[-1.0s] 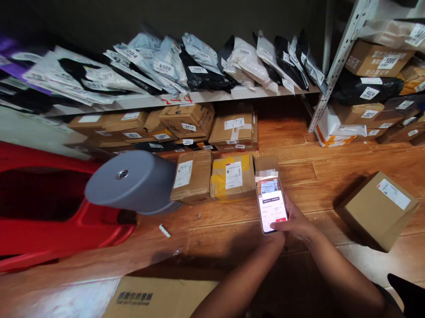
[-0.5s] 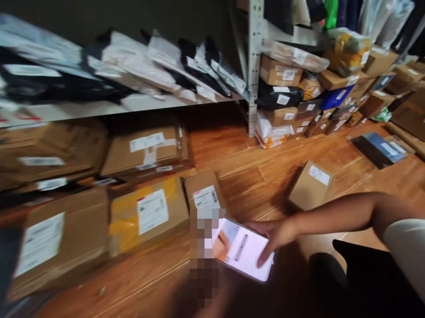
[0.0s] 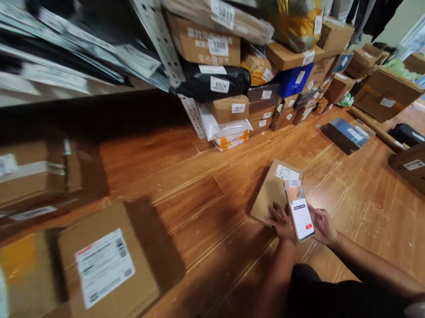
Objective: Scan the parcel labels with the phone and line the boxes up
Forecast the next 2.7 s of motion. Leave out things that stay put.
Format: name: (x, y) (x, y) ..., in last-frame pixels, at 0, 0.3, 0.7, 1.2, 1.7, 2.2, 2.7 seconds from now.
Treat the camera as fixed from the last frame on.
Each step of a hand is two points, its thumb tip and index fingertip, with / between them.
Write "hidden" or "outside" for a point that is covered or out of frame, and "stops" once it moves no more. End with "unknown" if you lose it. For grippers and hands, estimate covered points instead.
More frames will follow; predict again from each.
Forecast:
smartphone: (299, 210) (303, 203) (297, 187) (251, 180) (245, 207) (243, 213) (242, 214)
plain brown cardboard box with white label at one end: (276, 193) (263, 201) (261, 205) (216, 209) (204, 212) stops
left hand: (290, 216)/(287, 205) (252, 240)/(253, 213) (270, 230)/(265, 206) (221, 234)/(210, 218) (211, 238)/(197, 223) stops
right hand: (312, 209)/(295, 201) (312, 202)/(299, 196) (301, 188)/(297, 184) (253, 179)/(252, 176) (247, 200)/(243, 199) (245, 206)/(241, 204) (247, 220)/(241, 205)

